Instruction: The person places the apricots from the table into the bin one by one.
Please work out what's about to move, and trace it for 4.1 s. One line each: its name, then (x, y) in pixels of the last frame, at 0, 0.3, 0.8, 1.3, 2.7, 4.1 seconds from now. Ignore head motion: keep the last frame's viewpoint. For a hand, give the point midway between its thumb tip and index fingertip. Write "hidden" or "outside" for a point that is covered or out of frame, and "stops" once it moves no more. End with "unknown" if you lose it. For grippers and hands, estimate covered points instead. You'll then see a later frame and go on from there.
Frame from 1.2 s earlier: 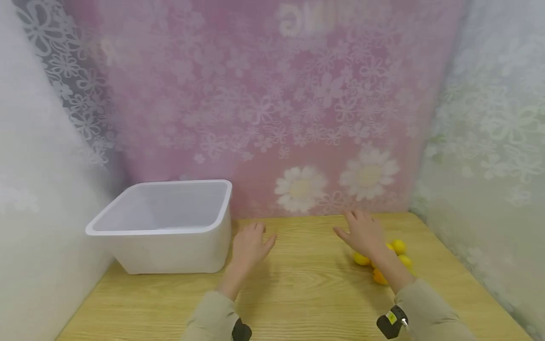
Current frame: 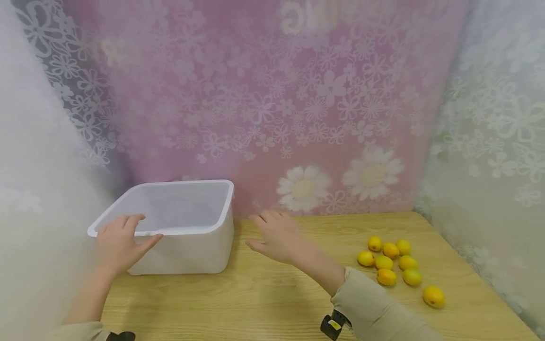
white plastic bin: (169, 225) (169, 225) (169, 226) (169, 227) (186, 231) (217, 232)
left hand: (159, 228) (127, 232) (113, 237) (110, 234) (127, 244) (164, 246)
right hand: (254, 230) (235, 234) (222, 236) (218, 236) (240, 235) (278, 236)

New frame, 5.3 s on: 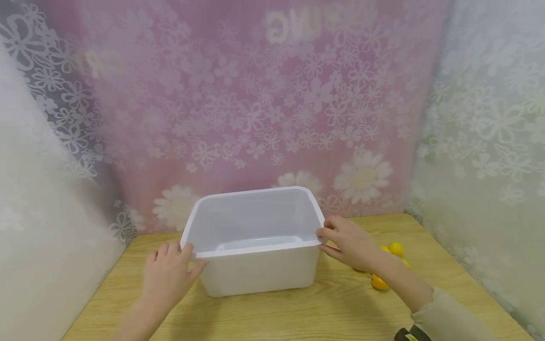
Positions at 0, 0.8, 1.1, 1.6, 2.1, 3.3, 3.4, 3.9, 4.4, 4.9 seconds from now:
white plastic bin: (255, 241) (281, 254) (286, 261) (292, 264) stops
yellow apricot: (427, 300) (427, 300) (427, 300) (427, 300) (427, 300) (427, 300) (427, 300) (427, 297) (429, 287) (430, 264)
left hand: (204, 259) (224, 276) (228, 284) (230, 286) (231, 282) (245, 292) stops
right hand: (324, 243) (360, 266) (370, 277) (376, 282) (375, 278) (415, 270) (421, 277) (428, 297) (427, 288) (429, 263)

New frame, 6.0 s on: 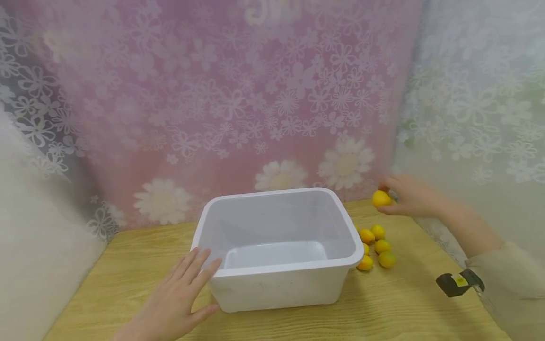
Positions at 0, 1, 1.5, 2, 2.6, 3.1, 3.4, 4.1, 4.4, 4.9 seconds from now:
yellow apricot: (381, 200) (336, 189) (322, 193) (322, 256) stops
yellow-green apricot: (387, 260) (387, 260) (387, 260) (387, 260) (387, 260) (387, 260) (387, 260) (387, 262) (387, 257) (389, 229)
right hand: (383, 202) (339, 190) (325, 194) (337, 193) (367, 209) (385, 233) (388, 249) (391, 265) (391, 259) (393, 231)

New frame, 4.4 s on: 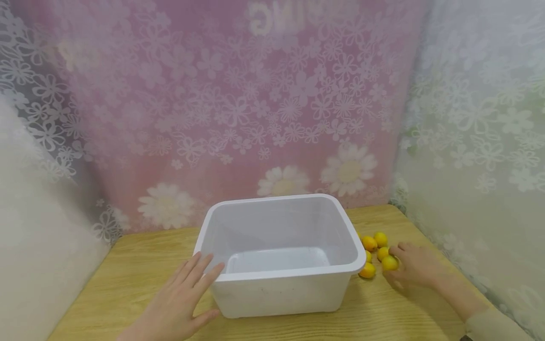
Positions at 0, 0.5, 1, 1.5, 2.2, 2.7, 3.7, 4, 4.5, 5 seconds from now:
yellow-green apricot: (389, 263) (392, 235) (383, 215) (368, 202) (340, 197) (327, 201) (321, 253) stops
right hand: (394, 265) (395, 237) (385, 216) (372, 204) (345, 199) (332, 203) (359, 211) (377, 224) (387, 247) (385, 258)

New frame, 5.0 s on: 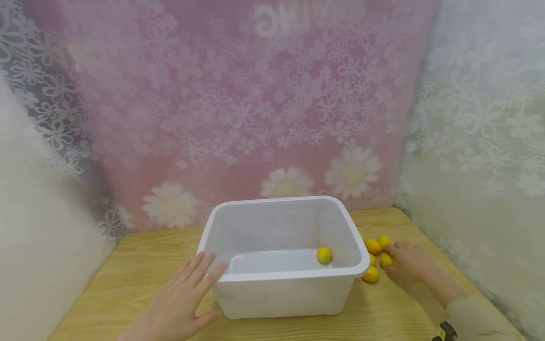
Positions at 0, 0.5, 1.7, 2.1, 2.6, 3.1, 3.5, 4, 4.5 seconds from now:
yellow apricot: (387, 260) (388, 259) (387, 225) (384, 217) (372, 203) (357, 198) (342, 200) (330, 210) (250, 266)
right hand: (390, 261) (390, 260) (389, 225) (386, 218) (373, 205) (360, 200) (346, 202) (336, 199) (353, 203)

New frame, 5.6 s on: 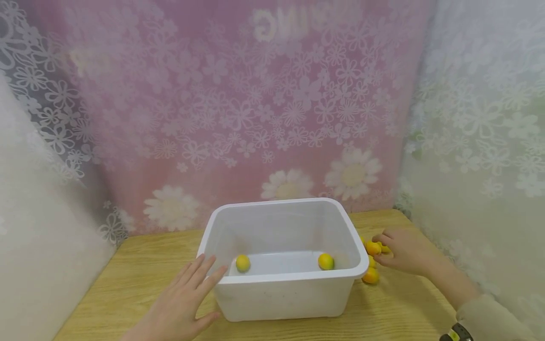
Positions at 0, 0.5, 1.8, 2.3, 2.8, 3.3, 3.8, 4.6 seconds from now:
orange apricot: (370, 276) (370, 276) (372, 275) (379, 259) (380, 240) (370, 216) (350, 207) (329, 206)
right hand: (379, 250) (376, 260) (372, 273) (381, 259) (382, 241) (373, 218) (353, 209) (332, 208)

